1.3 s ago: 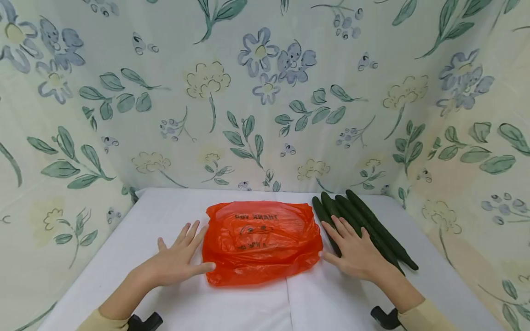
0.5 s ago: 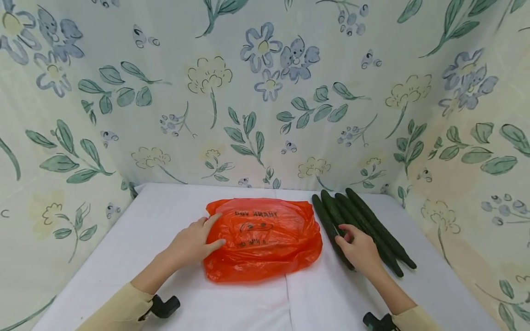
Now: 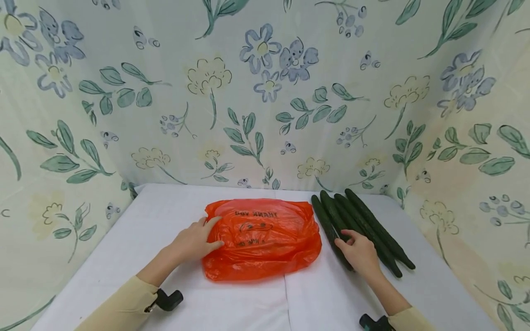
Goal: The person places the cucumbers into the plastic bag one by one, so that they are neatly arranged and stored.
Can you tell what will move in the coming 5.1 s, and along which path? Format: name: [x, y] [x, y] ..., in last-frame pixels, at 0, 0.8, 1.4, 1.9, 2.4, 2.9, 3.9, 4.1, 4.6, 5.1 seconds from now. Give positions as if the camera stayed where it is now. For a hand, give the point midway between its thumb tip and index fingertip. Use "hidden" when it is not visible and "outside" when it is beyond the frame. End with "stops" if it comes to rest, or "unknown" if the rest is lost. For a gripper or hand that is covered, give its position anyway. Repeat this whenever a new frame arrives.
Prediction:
dark green cucumber: [330, 230] [328, 230] [327, 231] [323, 229] [319, 230] [320, 230] [321, 233] [321, 233] [323, 234] [327, 228]
left hand: [225, 232] [223, 240] [220, 241] [221, 241] [221, 242] stops
right hand: [344, 238] [341, 243] [339, 241] [335, 240] [329, 242] [330, 242] [330, 245] [331, 244] [333, 243] [338, 238]

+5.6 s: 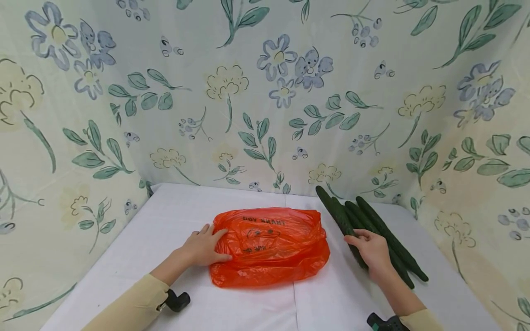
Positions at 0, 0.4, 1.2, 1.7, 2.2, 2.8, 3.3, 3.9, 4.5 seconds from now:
dark green cucumber: [343, 224] [337, 218] [314, 214] [299, 213] [286, 216] [279, 221] [274, 220] [275, 226] [273, 226]
right hand: [353, 235] [349, 229] [330, 222] [316, 222] [303, 222] [293, 225] [288, 223] [290, 231] [295, 233]

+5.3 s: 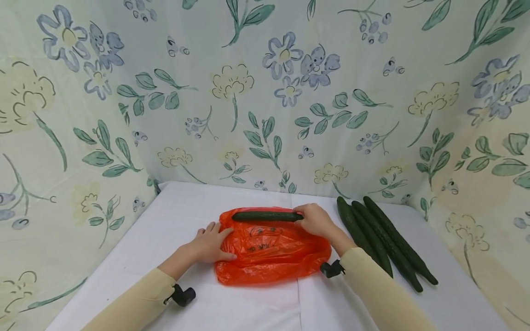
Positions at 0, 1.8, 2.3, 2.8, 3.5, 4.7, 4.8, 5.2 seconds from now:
right hand: [297, 219] [311, 224] [310, 221] [290, 241] [290, 245] [285, 238] [289, 234] [306, 230]

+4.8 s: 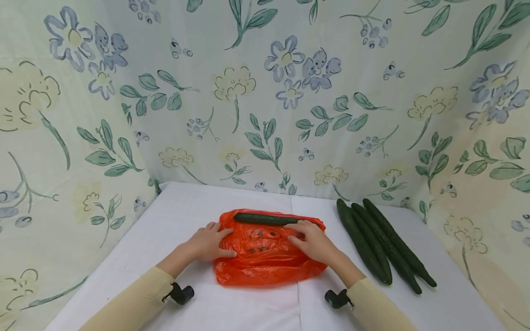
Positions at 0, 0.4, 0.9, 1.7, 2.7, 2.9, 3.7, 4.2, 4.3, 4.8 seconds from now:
curved dark green cucumber: [359, 240] [359, 240] [359, 240] [359, 240] [357, 239] [355, 238] [350, 240] stops
right hand: [289, 235] [306, 231] [327, 231] [357, 234] [368, 243] [367, 244] [361, 246] [359, 249] stops

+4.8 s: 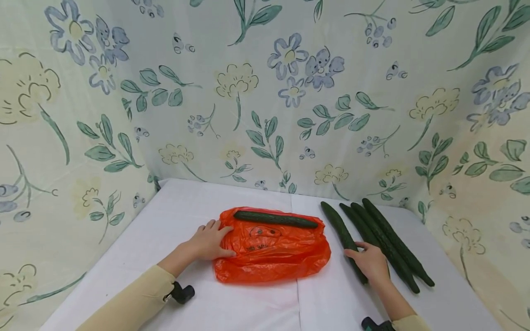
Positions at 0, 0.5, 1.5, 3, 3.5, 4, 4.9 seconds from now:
curved dark green cucumber: [347, 239] [347, 239] [346, 240] [340, 224] [324, 221] [306, 220] [281, 223]
right hand: [356, 248] [356, 249] [353, 247] [350, 230] [333, 227] [317, 227] [291, 228]

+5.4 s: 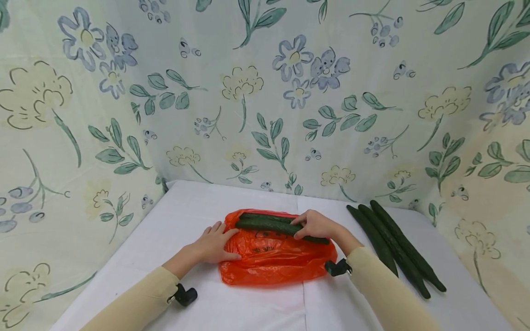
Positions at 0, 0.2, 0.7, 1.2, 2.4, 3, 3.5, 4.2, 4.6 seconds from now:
right hand: [295, 233] [296, 235] [314, 242] [322, 246] [326, 244] [325, 240] [329, 237] [354, 236] [372, 240]

